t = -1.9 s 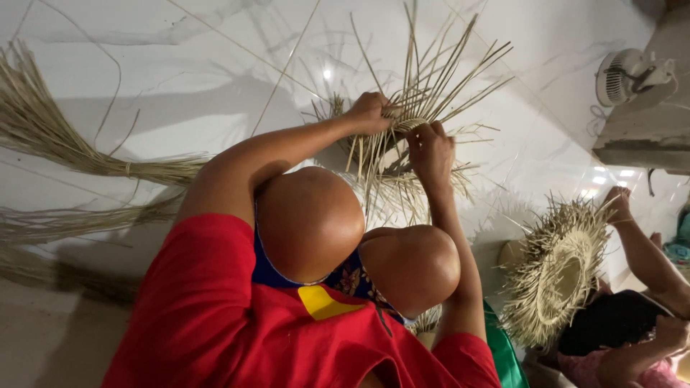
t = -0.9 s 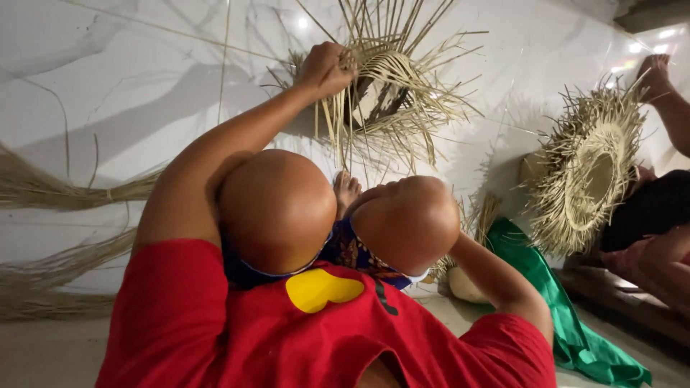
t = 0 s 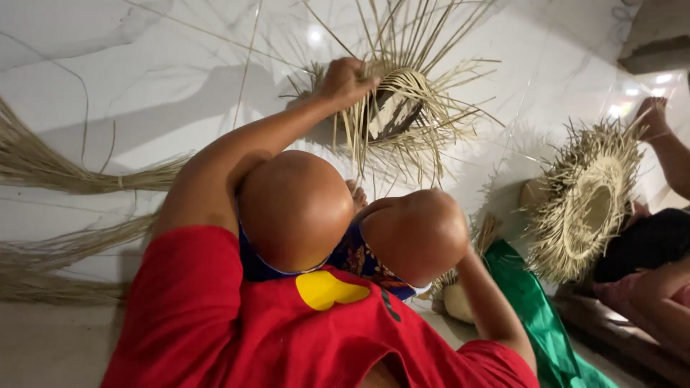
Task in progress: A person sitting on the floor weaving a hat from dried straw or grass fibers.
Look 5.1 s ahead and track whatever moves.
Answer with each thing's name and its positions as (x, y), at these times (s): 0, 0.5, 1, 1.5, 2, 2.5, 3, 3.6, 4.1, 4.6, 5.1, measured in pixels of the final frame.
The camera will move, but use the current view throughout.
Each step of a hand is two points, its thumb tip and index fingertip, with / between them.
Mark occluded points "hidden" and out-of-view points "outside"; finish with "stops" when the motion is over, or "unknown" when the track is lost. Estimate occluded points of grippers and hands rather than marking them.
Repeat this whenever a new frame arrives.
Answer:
tied bundle of straw: (84, 181) (84, 181) (84, 181) (75, 45) outside outside (38, 5) (81, 231) stops
single straw strand: hidden hidden hidden hidden hidden (279, 72) (311, 77) (451, 42) (471, 68) (447, 88) (429, 66)
left hand: (373, 78)/(358, 88) (210, 28)/(200, 19) (113, 175)/(77, 194) (110, 44)/(104, 38) outside outside (96, 15)/(65, 14) (402, 24)/outside (462, 80)/(441, 93) (420, 89)/(414, 96) (398, 69)/(392, 72)
right hand: (440, 191)/(433, 191) (469, 237)/(476, 233) (469, 175)/(479, 161) (467, 102)/(478, 81) (303, 71)/(300, 70) (288, 82)/(287, 86) (342, 63)/(338, 64) (472, 48)/(463, 55) (486, 61)/(482, 73) (521, 87)/(534, 67) (479, 76)/(479, 68)

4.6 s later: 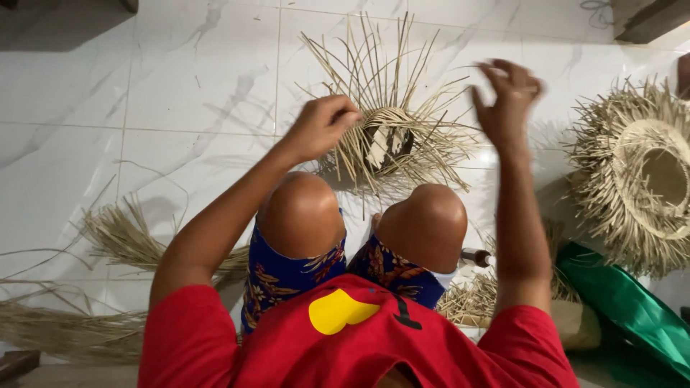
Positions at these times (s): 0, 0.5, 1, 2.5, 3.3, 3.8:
single straw strand: (377, 108) (370, 100) (368, 99) (391, 118) (352, 104) (421, 88)
left hand: (357, 115)/(356, 122) (348, 110)/(346, 114) (359, 105)/(357, 109) (357, 124)/(356, 121) (345, 94)/(350, 99) (390, 102)/(392, 113)
right hand: (473, 89)/(472, 71) (416, 93)/(412, 88) (375, 98)/(380, 100) (426, 128)/(423, 122) (508, 209)/(519, 205) (463, 61)/(449, 43)

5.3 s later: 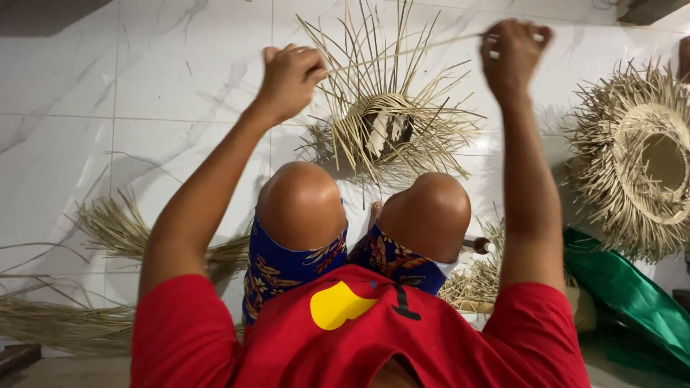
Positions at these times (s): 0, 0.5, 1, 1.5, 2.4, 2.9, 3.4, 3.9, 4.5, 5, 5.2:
partly woven straw hat: (383, 124) (383, 124) (383, 124) (383, 124) (383, 124) (363, 127) stops
single straw strand: (401, 52) (392, 58) (368, 67) (390, 57) (335, 115) (325, 129) (336, 125) (334, 122) (329, 126) stops
left hand: (329, 69)/(323, 80) (378, 59)/(378, 66) (364, 71)/(360, 76) (342, 81)/(338, 89) (309, 128)/(307, 124) (314, 143)/(316, 142) (327, 130)/(327, 128) stops
right hand: (490, 33)/(487, 34) (407, 50)/(396, 62) (375, 70)/(375, 75) (444, 37)/(440, 39) (361, 109)/(363, 113) (341, 126)/(344, 125) (352, 120)/(357, 121) (351, 130)/(348, 121) (323, 131)/(328, 129) (327, 117)/(329, 119) (322, 129)/(326, 129)

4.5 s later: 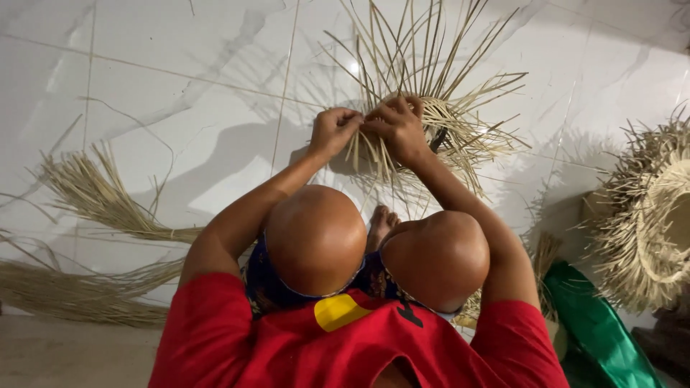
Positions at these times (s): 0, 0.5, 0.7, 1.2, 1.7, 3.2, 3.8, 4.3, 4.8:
left hand: (358, 120)/(361, 119) (358, 122)/(361, 117) (358, 120)/(361, 116) (360, 125)/(366, 118) (367, 117)/(366, 118) (375, 113)/(368, 122) (377, 114)/(372, 117) (376, 113)/(375, 113) (378, 119)/(368, 125)
right hand: (360, 128)/(365, 126) (366, 111)/(367, 114) (360, 126)/(365, 127) (367, 109)/(377, 113) (368, 123)/(376, 120) (378, 119)/(381, 126) (379, 116)/(384, 124) (390, 126)/(391, 125) (379, 161)/(390, 155)

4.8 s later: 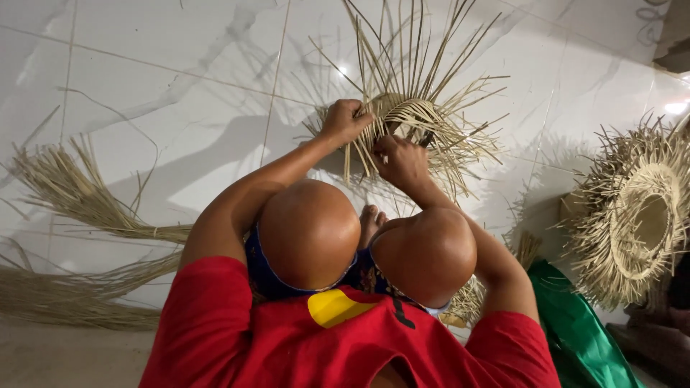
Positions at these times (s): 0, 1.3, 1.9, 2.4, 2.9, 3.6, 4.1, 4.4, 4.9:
tied bundle of straw: (110, 214) (110, 214) (110, 214) (110, 214) (153, 133) (263, 65) (274, 67) (273, 71) (263, 61)
left hand: (371, 116)/(360, 122) (368, 103)/(354, 121) (180, 122)/(133, 124) (178, 220)/(131, 236) (176, 123)/(168, 118) (265, 35)/(257, 18) (268, 38)/(272, 32) (272, 43)/(274, 35) (271, 47)/(266, 32)
right hand: (371, 158)/(382, 152) (392, 202)/(396, 202) (499, 213)/(526, 209) (498, 169)/(527, 151) (488, 130)/(527, 113) (444, 344)/(432, 346) (446, 245)/(445, 248) (493, 173)/(506, 185) (362, 124)/(359, 123)

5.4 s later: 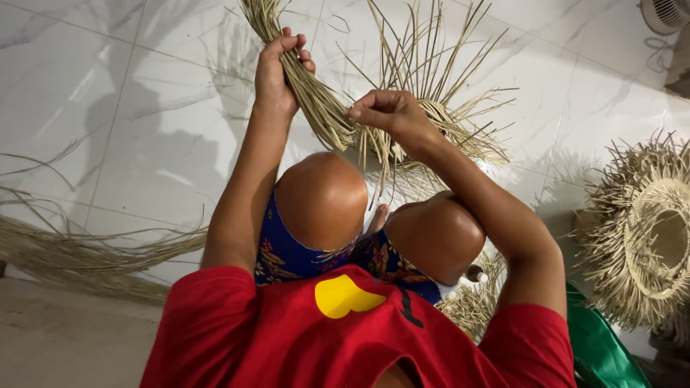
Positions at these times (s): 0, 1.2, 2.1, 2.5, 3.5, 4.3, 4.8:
tied bundle of straw: (280, 48) (194, 175) stops
single straw strand: (347, 111) (430, 87) (424, 97) (443, 105) (506, 89) (460, 60) (477, 78)
left hand: (290, 44)/(286, 31) (427, 90)/(406, 103) (420, 104)/(406, 122) (429, 105)/(418, 125) (491, 92)/(491, 113) (446, 61)/(444, 64) (370, 92)/(360, 100)
right hand: (355, 118)/(353, 117) (430, 92)/(436, 97) (436, 103)/(427, 94) (455, 108)/(454, 107) (524, 88)/(516, 76) (480, 52)/(476, 60) (570, 70)/(568, 78)

